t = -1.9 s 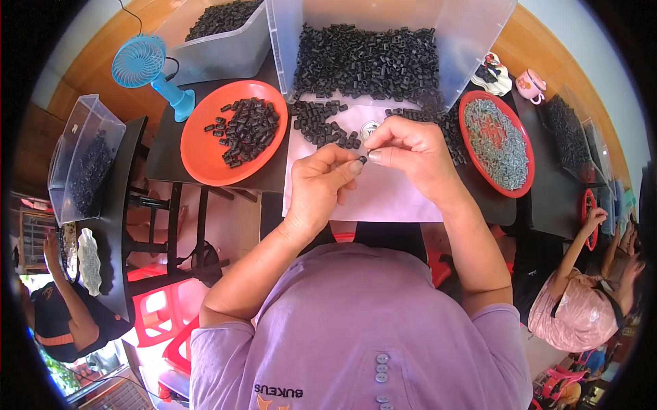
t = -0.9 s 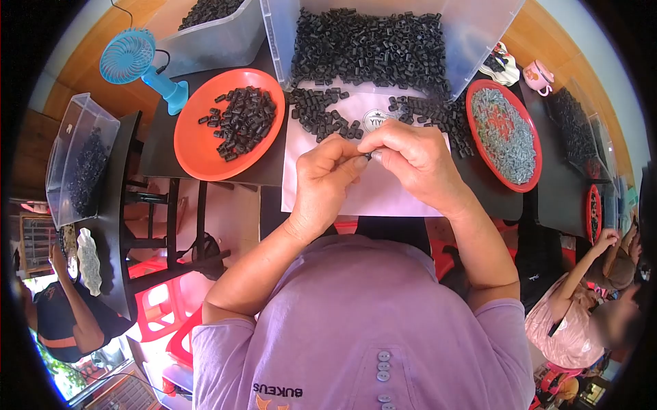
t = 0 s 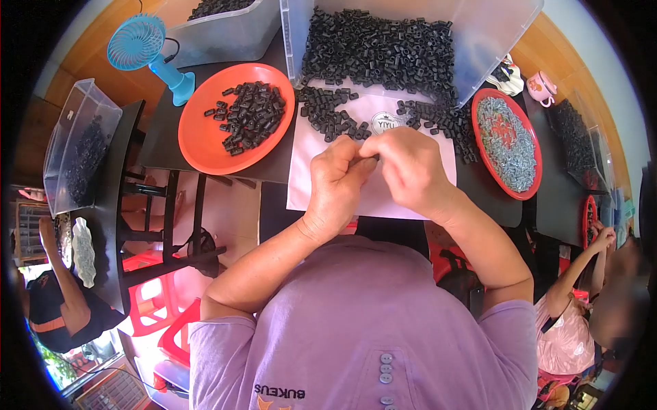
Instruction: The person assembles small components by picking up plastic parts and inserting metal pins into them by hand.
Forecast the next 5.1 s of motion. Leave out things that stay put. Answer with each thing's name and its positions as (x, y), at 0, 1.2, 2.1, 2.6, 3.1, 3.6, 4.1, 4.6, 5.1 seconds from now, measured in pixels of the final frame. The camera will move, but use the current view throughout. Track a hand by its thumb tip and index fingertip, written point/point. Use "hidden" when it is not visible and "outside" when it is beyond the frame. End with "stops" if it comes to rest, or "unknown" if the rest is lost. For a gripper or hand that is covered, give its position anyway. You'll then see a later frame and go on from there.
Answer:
left hand: (370, 165)/(366, 165) (369, 157)/(368, 159) (364, 161)/(363, 163) (370, 159)/(368, 160) (368, 157)/(369, 160) (362, 150)/(371, 148) (364, 146)/(374, 141) (300, 119)/(303, 120) (257, 121)/(254, 112)
right hand: (376, 159)/(374, 154) (388, 144)/(376, 135) (368, 166)/(365, 163) (378, 160)/(372, 154) (373, 159)/(368, 153) (366, 156)/(359, 135) (363, 155)/(360, 127) (391, 138)/(382, 114) (418, 126)/(410, 114)

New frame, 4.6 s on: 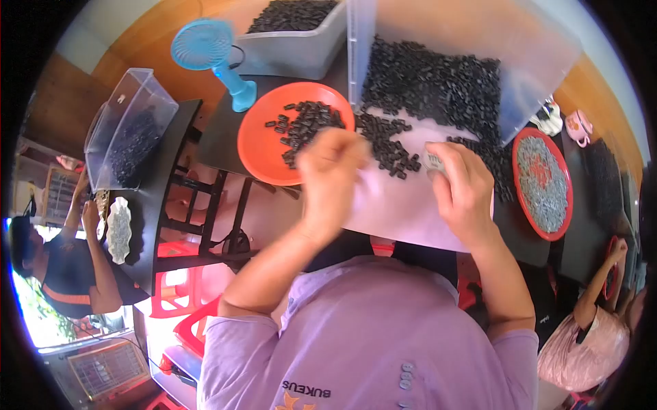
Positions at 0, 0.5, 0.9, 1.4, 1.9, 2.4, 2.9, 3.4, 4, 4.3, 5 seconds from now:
small metal pin: hidden hidden hidden (476, 174) (460, 170) (460, 167) hidden hidden hidden hidden hidden
left hand: (361, 146)/(363, 147) (320, 141)/(319, 133) (413, 167)/(419, 161) (449, 169)/(451, 166) (421, 142)/(418, 143) (414, 140)/(420, 137) (419, 144)/(424, 143) (425, 148)/(433, 146) (421, 143)/(432, 139) (419, 142)/(430, 137) (454, 150)/(452, 130)
right hand: (439, 173)/(435, 151) (464, 163)/(458, 152) (474, 164)/(467, 154) (478, 177)/(477, 163) (463, 176)/(466, 170) (465, 172)/(466, 167) (463, 174)/(463, 165) (464, 176)/(466, 172) (452, 180)/(461, 171) (450, 178)/(459, 169) (480, 172)/(488, 172)

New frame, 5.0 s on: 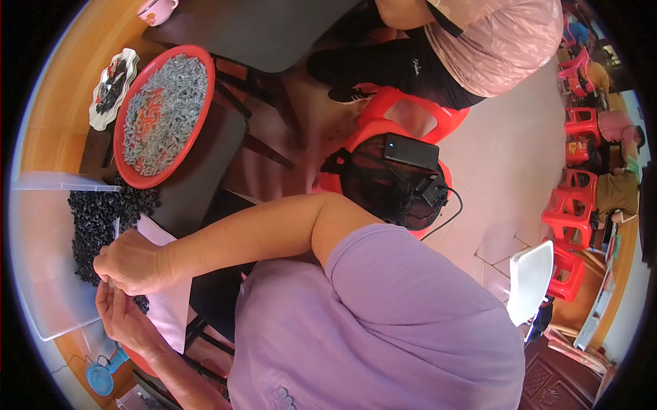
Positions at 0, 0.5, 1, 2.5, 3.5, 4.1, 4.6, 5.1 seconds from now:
small black plastic part: hidden hidden hidden hidden hidden (128, 268) (134, 284) (139, 309)
small metal pin: hidden hidden hidden (138, 243) hidden (138, 246) (126, 286) (129, 297)
left hand: (113, 286)/(104, 276) (113, 287)/(105, 277) (122, 281)/(116, 276) (112, 347)/(113, 330) (110, 356)/(107, 348) (131, 273)/(124, 268) (136, 291)/(134, 280) (141, 306)/(140, 299)
right hand: (115, 282)/(112, 277) (113, 278)/(112, 275) (135, 245)/(129, 243) (140, 244)/(135, 237) (140, 249)/(133, 243) (142, 249)/(138, 242) (130, 283)/(124, 282) (138, 308)/(131, 313)

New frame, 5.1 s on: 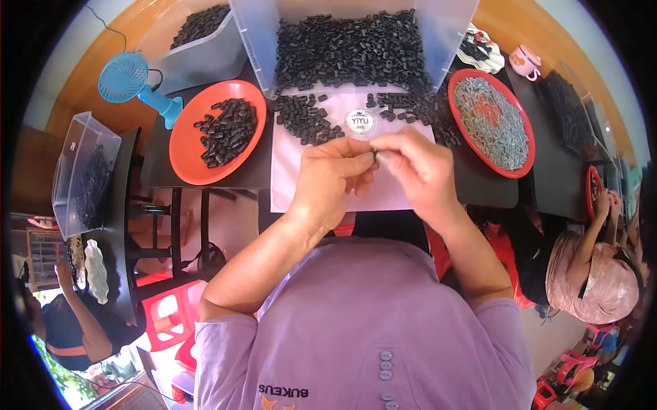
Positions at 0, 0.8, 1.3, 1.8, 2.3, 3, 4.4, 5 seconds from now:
small metal pin: (391, 141) (364, 147) (371, 145) hidden hidden hidden hidden hidden
left hand: (368, 154)/(375, 151) (357, 151)/(366, 149) (364, 158)/(370, 155) (346, 156)/(354, 151) (396, 148)/(407, 151) (381, 138)/(384, 134) (378, 137)/(378, 133) (373, 133)/(374, 130)
right hand: (384, 158)/(380, 148) (370, 150)/(366, 143) (378, 144)/(374, 138) (367, 168)/(370, 160) (396, 174)/(414, 162) (398, 164)/(403, 149) (403, 168)/(410, 157) (444, 202)/(454, 196)

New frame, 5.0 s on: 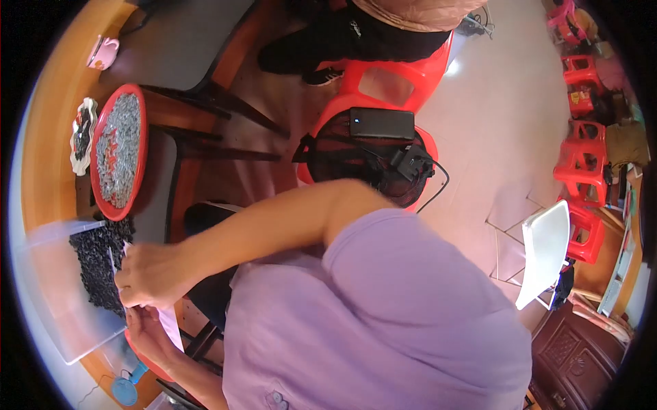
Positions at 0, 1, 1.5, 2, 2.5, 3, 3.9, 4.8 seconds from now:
small black plastic part: hidden (136, 310) (136, 310) (136, 311) (136, 312) (145, 337) stops
left hand: (128, 307)/(129, 296) (135, 315)/(137, 305) (135, 315)/(136, 304) (136, 314)/(136, 302) (138, 316)/(137, 311) (148, 341)/(146, 337) (156, 340)/(154, 339) (155, 339)/(153, 338)
right hand: (144, 304)/(138, 296) (388, 149)/(404, 152) (387, 150)/(404, 152) (386, 149)/(400, 157) (167, 236)/(169, 227) outside (130, 318)/(125, 319) (128, 309)/(130, 315)

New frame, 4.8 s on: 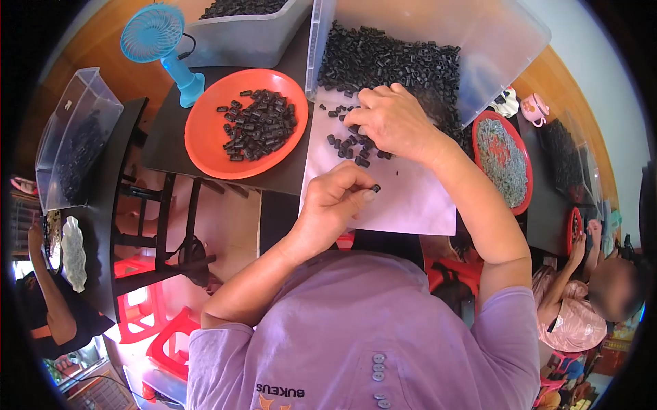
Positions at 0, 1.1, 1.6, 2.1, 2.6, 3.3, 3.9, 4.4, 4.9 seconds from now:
small black plastic part: (376, 189) (339, 199) (169, 195) (161, 140) (169, 130) (170, 130) (172, 131) (172, 131) (179, 128)
orange plate of black parts: (246, 123) (246, 123) (246, 123) (220, 127) (226, 123) stops
left hand: (370, 197)/(372, 194) (333, 208)/(337, 202) (170, 201)/(171, 193) (162, 145)/(160, 140) (170, 133)/(168, 131) (172, 133)/(169, 131) (173, 134)/(171, 133) (174, 134)/(170, 132) (182, 132)/(178, 130)
right hand: (366, 126)/(353, 123) (304, 108)/(300, 93) (298, 119)/(286, 111) (301, 136)/(289, 131) (284, 95)/(276, 87) (301, 117)/(294, 113) (308, 125)/(297, 116) (308, 128)/(304, 121) (326, 102)/(322, 102)

